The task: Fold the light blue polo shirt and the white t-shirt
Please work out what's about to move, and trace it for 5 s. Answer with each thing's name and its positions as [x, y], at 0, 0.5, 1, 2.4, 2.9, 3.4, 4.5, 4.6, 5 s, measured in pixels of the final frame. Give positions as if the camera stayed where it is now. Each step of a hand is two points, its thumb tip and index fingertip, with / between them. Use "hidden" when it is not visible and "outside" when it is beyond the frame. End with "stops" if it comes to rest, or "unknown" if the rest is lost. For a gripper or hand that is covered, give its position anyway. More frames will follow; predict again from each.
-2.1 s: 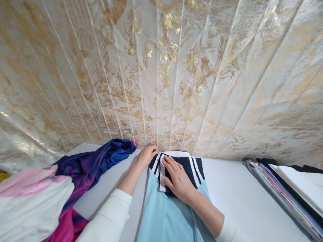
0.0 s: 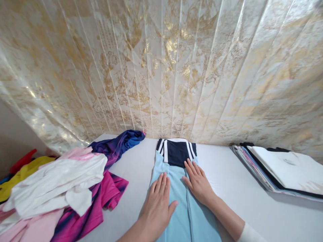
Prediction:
light blue polo shirt with navy striped sleeves: [179, 195] [179, 189] [180, 198] [180, 206] [181, 185] [182, 173] stops
left hand: [176, 201]/[170, 178] [177, 166]/[175, 156] [173, 219]/[173, 193] outside [177, 177]/[176, 164] [194, 178]/[198, 171] [193, 181]/[197, 169] [193, 181]/[197, 170] [195, 183]/[198, 171]
right hand: [182, 177]/[184, 163] [184, 150]/[183, 145] [188, 235]/[187, 203] unknown

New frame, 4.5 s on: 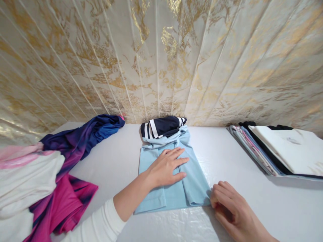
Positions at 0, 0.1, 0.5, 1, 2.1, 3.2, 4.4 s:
left hand: [185, 175]/[189, 160] [185, 175]/[189, 161] [187, 178]/[191, 162] [185, 179]/[189, 162] [159, 154]/[164, 154] [155, 152]/[155, 156] [157, 156]/[156, 155]
right hand: [215, 205]/[217, 213] [209, 205]/[207, 206] [196, 201]/[197, 210] [200, 204]/[198, 215] [162, 203]/[158, 209] [164, 205]/[153, 207] [164, 208]/[154, 210]

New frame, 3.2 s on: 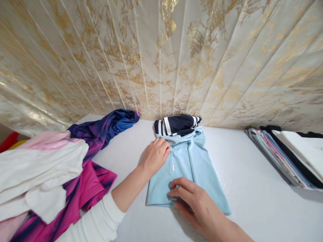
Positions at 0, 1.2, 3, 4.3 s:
light blue polo shirt with navy striped sleeves: [184, 166] [183, 166] [184, 187] [179, 174]
left hand: [170, 148]/[169, 152] [171, 152]/[170, 152] [168, 208]/[172, 183] [194, 221]/[203, 210]
right hand: [179, 200]/[169, 199] [179, 202]/[170, 202] [207, 184]/[200, 165] [177, 150]/[169, 137]

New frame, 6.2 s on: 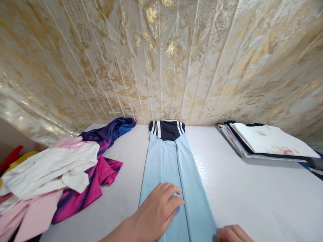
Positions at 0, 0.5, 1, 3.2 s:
light blue polo shirt with navy striped sleeves: [171, 178] [172, 177] [171, 176] [169, 171]
left hand: [172, 209]/[183, 206] [191, 224]/[197, 220] [194, 227]/[193, 226] unknown

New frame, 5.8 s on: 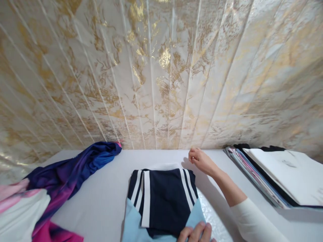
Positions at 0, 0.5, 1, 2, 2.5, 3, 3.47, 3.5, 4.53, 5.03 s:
light blue polo shirt with navy striped sleeves: [164, 212] [168, 205] [171, 201] [169, 203] [168, 205] [166, 202] [168, 204] [168, 204] [163, 203] [159, 231]
right hand: [194, 161]/[191, 166] [198, 172]/[193, 178] [196, 165]/[192, 170] [176, 174]/[168, 175] [167, 178]/[162, 170] [172, 171]/[166, 164] [174, 164]/[172, 164] [174, 163]/[172, 164] [183, 169]/[179, 165] outside

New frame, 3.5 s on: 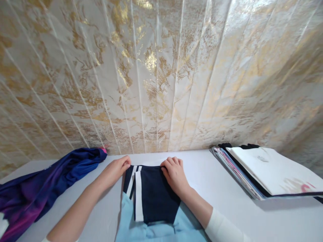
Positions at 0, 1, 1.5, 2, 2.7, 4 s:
light blue polo shirt with navy striped sleeves: [156, 212] [151, 211] outside outside [151, 228] [156, 209]
left hand: [129, 165]/[128, 168] [121, 199]/[123, 201] outside outside [131, 187]/[132, 172] [133, 161]/[134, 161]
right hand: [163, 167]/[160, 168] [171, 172]/[168, 168] outside outside [182, 192]/[169, 174] [176, 150]/[174, 154]

